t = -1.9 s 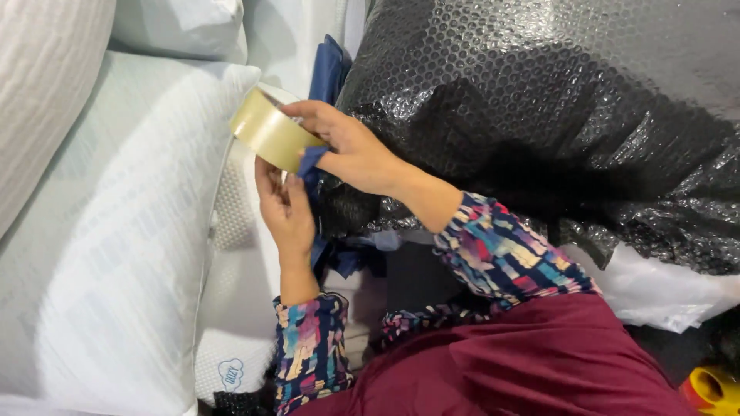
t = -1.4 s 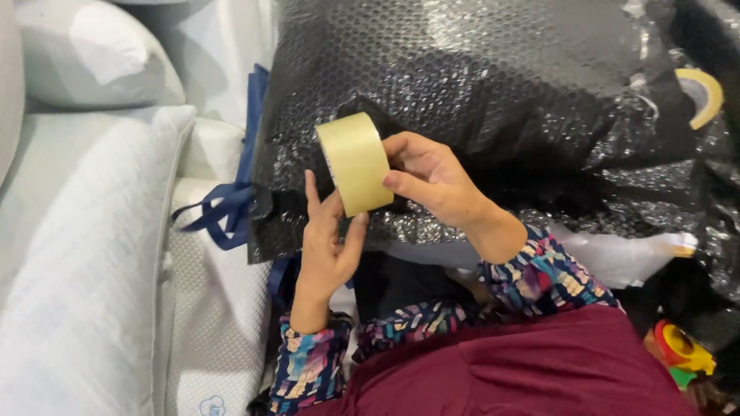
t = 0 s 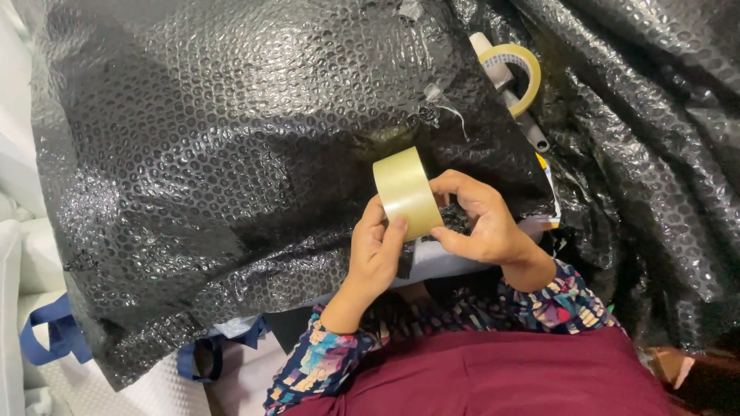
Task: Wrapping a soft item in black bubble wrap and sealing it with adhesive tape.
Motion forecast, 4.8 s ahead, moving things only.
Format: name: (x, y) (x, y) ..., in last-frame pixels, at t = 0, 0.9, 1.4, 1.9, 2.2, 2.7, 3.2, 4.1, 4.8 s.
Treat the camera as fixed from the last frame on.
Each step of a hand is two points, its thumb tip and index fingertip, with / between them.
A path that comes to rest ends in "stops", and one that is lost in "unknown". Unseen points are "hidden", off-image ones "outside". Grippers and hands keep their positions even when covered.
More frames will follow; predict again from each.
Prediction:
thick roll of yellowish clear packing tape: (407, 194) (394, 209) (311, 247) (305, 295) (283, 259) (399, 198) (430, 189) (424, 206) (420, 216)
thinner roll of yellowish clear packing tape: (508, 80) (497, 77) (185, 195) hidden hidden hidden hidden hidden hidden
left hand: (401, 218)/(406, 192) (393, 231)/(389, 194) (314, 269)/(304, 232) (300, 303)/(274, 272) (304, 283)/(278, 248) (406, 235)/(398, 201) (427, 215)/(432, 185) (414, 236)/(420, 201) (411, 235)/(407, 201)
right hand: (427, 231)/(424, 197) (511, 119)/(502, 108) (236, 170)/(215, 127) outside (288, 261)/(263, 236) (424, 232)/(413, 205) (456, 213)/(446, 200) (449, 233)/(437, 212) (443, 238)/(434, 205)

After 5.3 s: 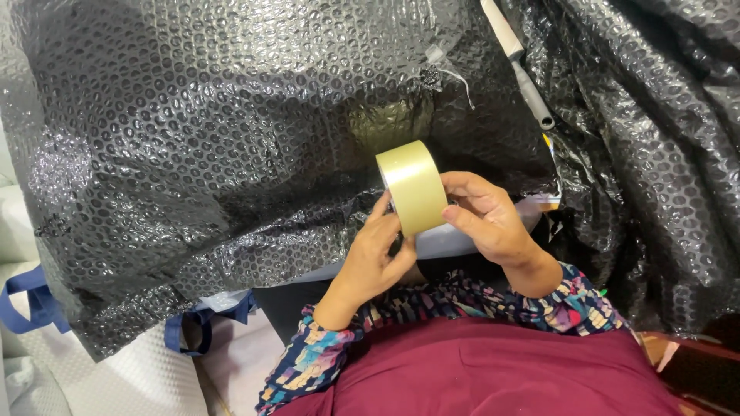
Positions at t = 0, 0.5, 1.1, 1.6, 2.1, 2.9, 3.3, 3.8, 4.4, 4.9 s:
thick roll of yellowish clear packing tape: (412, 188) (402, 200) (408, 188) (403, 189) (395, 196) (398, 197) (398, 194) (401, 193) (401, 197) (401, 202)
left hand: (413, 237)/(423, 214) (380, 223)/(386, 183) (404, 241)/(408, 216) (391, 220)/(389, 187) (395, 225)/(393, 200) (396, 227)/(397, 208) (398, 229)/(400, 212) (406, 232)/(406, 219) (396, 228)/(399, 208) (391, 221)/(398, 208)
right hand: (446, 212)/(429, 184) (437, 238)/(427, 225) (438, 211)/(421, 198) (428, 228)/(418, 216) (413, 222)/(405, 204) (421, 218)/(412, 205) (423, 217)/(411, 205) (418, 222)/(416, 211) (424, 228)/(422, 211) (422, 219)/(416, 210)

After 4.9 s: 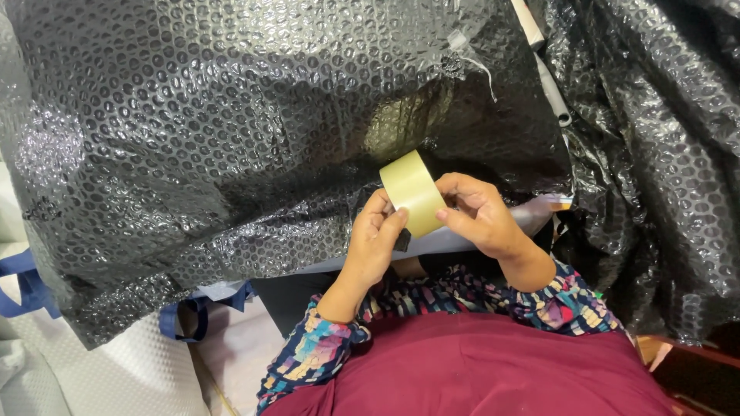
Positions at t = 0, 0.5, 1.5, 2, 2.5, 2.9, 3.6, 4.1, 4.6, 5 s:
left hand: (402, 213)/(409, 201) (409, 223)/(410, 208) (408, 228)/(410, 212) (401, 219)/(403, 203) (415, 228)/(413, 216) (399, 220)/(403, 205) (393, 211)/(397, 205) (385, 203)/(400, 210) (393, 210)/(404, 217) (395, 221)/(403, 218)
right hand: (434, 213)/(428, 203) (435, 212)/(423, 203) (434, 213)/(424, 204) (427, 217)/(419, 211) (426, 210)/(422, 206) (425, 218)/(418, 211) (416, 209)/(422, 208) (428, 212)/(419, 211) stops

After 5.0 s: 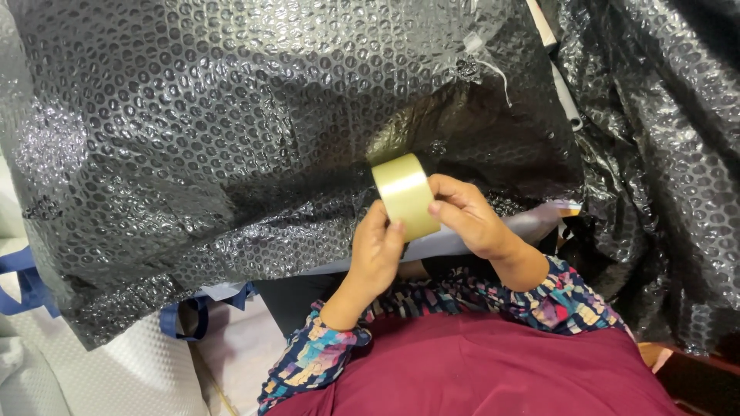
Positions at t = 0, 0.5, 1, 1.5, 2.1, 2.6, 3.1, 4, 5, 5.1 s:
left hand: (400, 221)/(408, 218) (398, 224)/(399, 204) (400, 219)/(401, 209) (414, 231)/(414, 214) (411, 227)/(412, 217) (418, 231)/(412, 211) (415, 228)/(413, 215) (410, 225)/(405, 207) (376, 198)/(406, 204) (372, 201)/(407, 208)
right hand: (430, 209)/(424, 212) (426, 240)/(424, 229) (422, 218)/(419, 210) (430, 206)/(422, 201) (431, 213)/(420, 201) (435, 220)/(420, 208) (431, 210)/(418, 198) (423, 211)/(421, 209) (426, 205)/(427, 211) (425, 211)/(428, 212)

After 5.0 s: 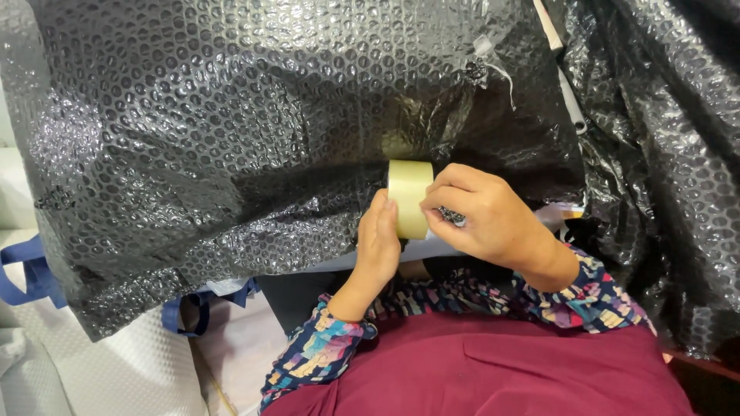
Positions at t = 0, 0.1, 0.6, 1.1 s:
left hand: (381, 198)/(410, 205) (377, 201)/(411, 209) (381, 201)/(418, 207) (360, 213)/(397, 210)
right hand: (429, 205)/(430, 211) (428, 210)/(431, 212) (428, 209)/(438, 210) (402, 201)/(421, 176)

